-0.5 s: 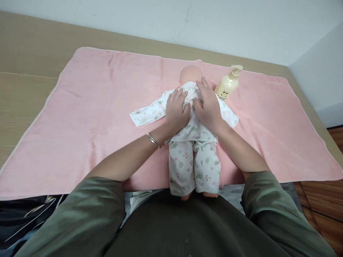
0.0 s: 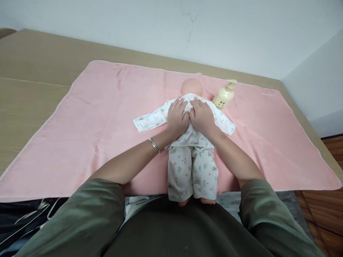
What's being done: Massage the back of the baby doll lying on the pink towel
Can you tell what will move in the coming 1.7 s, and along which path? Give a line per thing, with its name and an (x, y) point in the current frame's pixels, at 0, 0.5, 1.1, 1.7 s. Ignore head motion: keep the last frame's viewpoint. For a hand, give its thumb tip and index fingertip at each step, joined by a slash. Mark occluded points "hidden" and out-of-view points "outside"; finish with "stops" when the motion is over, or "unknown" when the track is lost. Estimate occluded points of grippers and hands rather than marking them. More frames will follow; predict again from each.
left hand: (186, 111)/(188, 103) (184, 111)/(188, 102) (203, 85)/(212, 89) (204, 75)/(215, 82)
right hand: (193, 110)/(189, 103) (190, 109)/(189, 104) (227, 82)/(231, 63) (219, 83)/(217, 82)

